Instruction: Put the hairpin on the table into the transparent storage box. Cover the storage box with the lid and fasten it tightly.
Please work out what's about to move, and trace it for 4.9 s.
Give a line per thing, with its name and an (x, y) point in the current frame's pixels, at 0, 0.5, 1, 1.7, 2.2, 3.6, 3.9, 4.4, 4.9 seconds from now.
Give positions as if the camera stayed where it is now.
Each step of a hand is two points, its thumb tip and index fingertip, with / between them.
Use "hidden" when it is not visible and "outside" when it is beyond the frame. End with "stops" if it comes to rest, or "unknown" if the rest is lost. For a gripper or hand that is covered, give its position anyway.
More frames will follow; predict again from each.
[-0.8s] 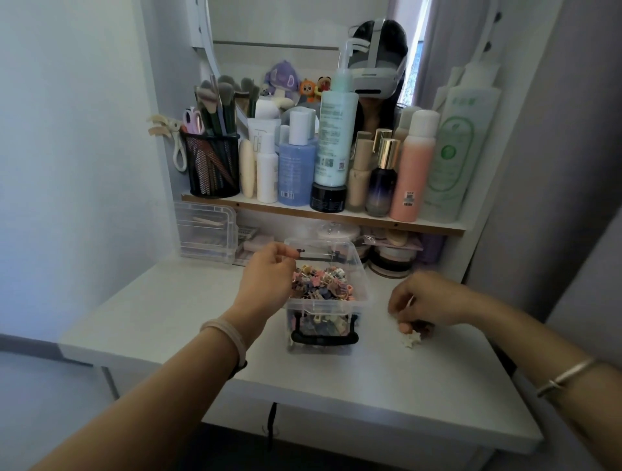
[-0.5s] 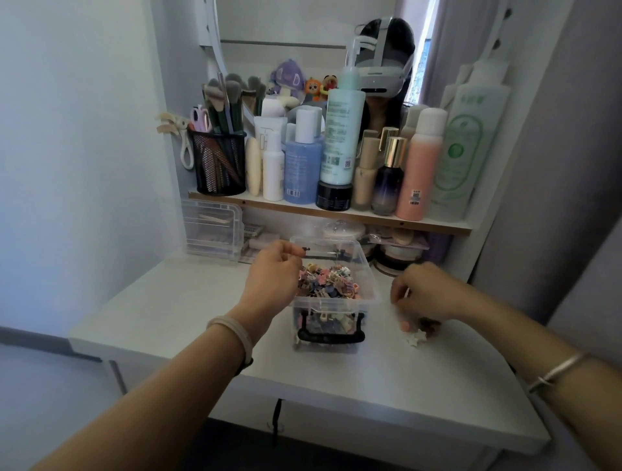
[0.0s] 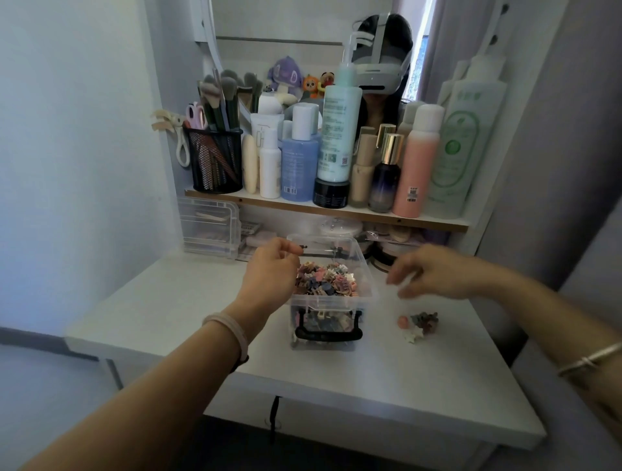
transparent storage box with black latches: (328, 295) (328, 295) (331, 298) (330, 299) (332, 296) (332, 297) (335, 299) (231, 284) (231, 284)
clear plastic lid: (209, 227) (209, 227) (209, 227) (209, 227) (209, 227) (209, 227) (209, 227) (209, 227) (197, 218)
small orange hair clip: (403, 321) (385, 317) hidden hidden hidden hidden hidden hidden hidden
left hand: (290, 250)/(303, 248) (291, 251)/(303, 248) (293, 252)/(307, 251) (294, 252)/(306, 249) (294, 252)/(307, 250) (296, 253)/(310, 251) (301, 258)/(312, 252) (230, 246)/(242, 222) (157, 205)/(150, 200)
right hand: (393, 297)/(384, 287) (379, 315)/(375, 312) (377, 265)/(370, 260) (416, 280)/(393, 273) (422, 333)/(417, 328) (335, 231)/(332, 237) (341, 241)/(336, 242) (254, 228)/(250, 225) (225, 210)/(240, 204)

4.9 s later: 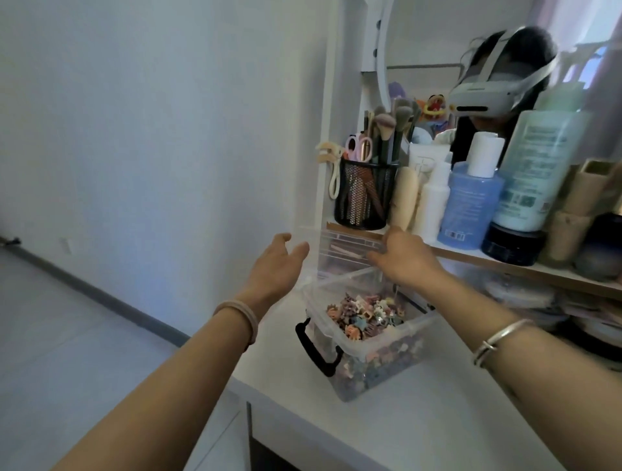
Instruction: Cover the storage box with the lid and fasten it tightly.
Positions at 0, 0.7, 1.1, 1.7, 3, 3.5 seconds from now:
transparent storage box with black latches: (367, 332) (367, 332) (367, 332) (367, 332) (357, 345) (365, 345)
clear plastic lid: (338, 254) (372, 248) (370, 290) (367, 294) (360, 303) (375, 305)
left hand: (307, 239)/(295, 230) (313, 225)/(302, 241) (323, 268)/(301, 295) (322, 282)/(311, 302) (306, 281)/(297, 295) (317, 273)/(300, 298)
right hand: (368, 249)/(381, 242) (408, 198)/(413, 205) (401, 265)/(392, 257) (397, 272)/(381, 261) (424, 287)/(426, 326) (434, 300)/(440, 338)

